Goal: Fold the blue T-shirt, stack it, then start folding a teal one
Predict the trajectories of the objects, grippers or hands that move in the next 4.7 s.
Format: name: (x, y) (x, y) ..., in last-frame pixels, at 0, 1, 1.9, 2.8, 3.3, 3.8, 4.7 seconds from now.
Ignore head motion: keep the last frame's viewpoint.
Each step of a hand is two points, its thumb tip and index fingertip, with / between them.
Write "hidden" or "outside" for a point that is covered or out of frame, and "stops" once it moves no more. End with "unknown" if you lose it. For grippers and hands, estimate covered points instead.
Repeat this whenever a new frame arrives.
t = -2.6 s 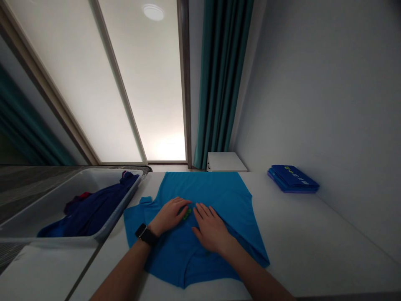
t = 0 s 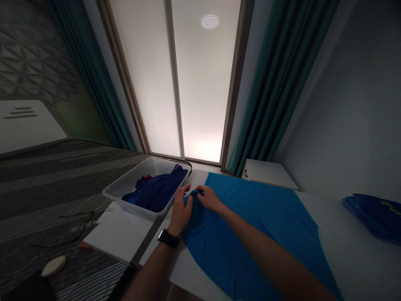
left hand: (189, 196)/(191, 187) (213, 193)/(212, 191) (206, 196)/(209, 194) stops
right hand: (199, 194)/(193, 192) (217, 194)/(212, 197) (239, 211)/(234, 200) (242, 216)/(243, 218) (246, 212)/(241, 202) (238, 199)/(231, 198) (219, 192)/(215, 188)

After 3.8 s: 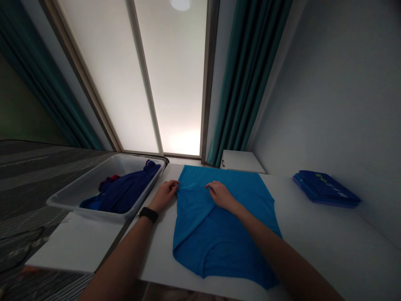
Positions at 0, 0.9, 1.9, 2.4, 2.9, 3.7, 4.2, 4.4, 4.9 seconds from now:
left hand: (178, 187)/(180, 185) (178, 189)/(181, 187) (179, 190)/(182, 188) (180, 189)/(182, 189) (193, 244)/(192, 237) (173, 250)/(171, 257) (189, 227)/(194, 205) (187, 237)/(191, 208) (182, 224)/(187, 204)
right hand: (210, 189)/(204, 188) (193, 184)/(190, 181) (219, 189)/(218, 190) (218, 201)/(217, 198) (219, 198)/(218, 200) (217, 204)/(218, 205) (195, 214)/(192, 200) (189, 222)/(190, 203) (212, 206)/(210, 194)

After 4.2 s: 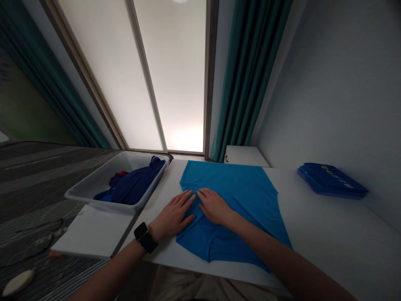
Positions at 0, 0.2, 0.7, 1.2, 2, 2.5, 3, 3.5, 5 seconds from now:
left hand: (194, 216)/(198, 196) (192, 226)/(195, 199) (188, 214)/(191, 196) (191, 180)/(193, 177) (185, 182)/(186, 182) (183, 182)/(185, 183) (186, 184)/(186, 182) (204, 219)/(210, 199) (226, 247)/(231, 217)
right hand: (199, 205)/(196, 193) (194, 212)/(194, 196) (216, 198)/(213, 187) (242, 188)/(233, 181) (237, 193)/(230, 187) (236, 195)/(229, 189) (215, 209)/(208, 198) (214, 214)/(212, 198) (244, 240)/(244, 215)

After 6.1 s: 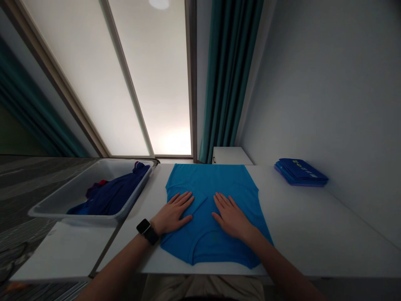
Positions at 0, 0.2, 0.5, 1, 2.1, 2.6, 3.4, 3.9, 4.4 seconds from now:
left hand: (192, 217)/(196, 197) (188, 209)/(193, 194) (180, 212)/(182, 195) (170, 204)/(172, 191) (167, 186)/(169, 188) (168, 188)/(168, 189) (165, 186)/(167, 188) (168, 192)/(173, 191) (168, 203)/(172, 191)
right hand: (211, 212)/(213, 197) (196, 213)/(196, 197) (191, 213)/(195, 198) (191, 214)/(195, 198) (182, 180)/(181, 182) (180, 182)/(181, 181) (182, 180)/(181, 180) (172, 198)/(175, 185) (170, 202)/(174, 188)

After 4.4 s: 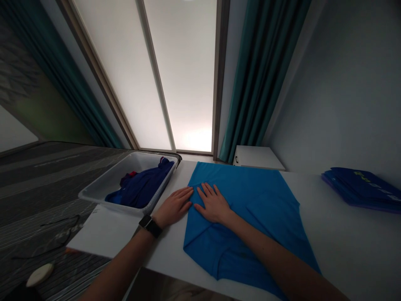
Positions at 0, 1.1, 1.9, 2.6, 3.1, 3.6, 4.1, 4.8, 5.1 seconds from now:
left hand: (191, 203)/(196, 191) (188, 201)/(195, 192) (185, 243)/(193, 216) (190, 243)/(195, 211) (189, 241)/(194, 211) (198, 209)/(198, 190) (199, 211)/(198, 192) (194, 202)/(194, 188) (194, 202)/(194, 188)
right hand: (194, 203)/(198, 188) (181, 242)/(181, 219) unknown

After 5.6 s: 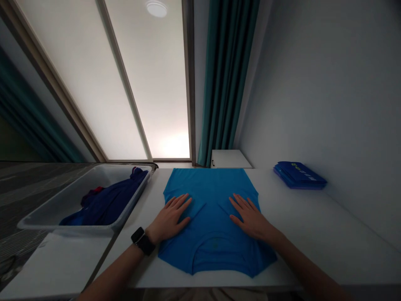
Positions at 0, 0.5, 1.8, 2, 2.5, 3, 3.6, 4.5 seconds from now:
bright blue T-shirt: (211, 208) (211, 208) (211, 208) (211, 208) (211, 208) (212, 209) (214, 215) (214, 216)
left hand: (189, 219)/(193, 199) (194, 224)/(197, 204) (209, 254)/(213, 224) (208, 254)/(212, 225) (202, 221)/(206, 201) (187, 189)/(185, 181) unknown

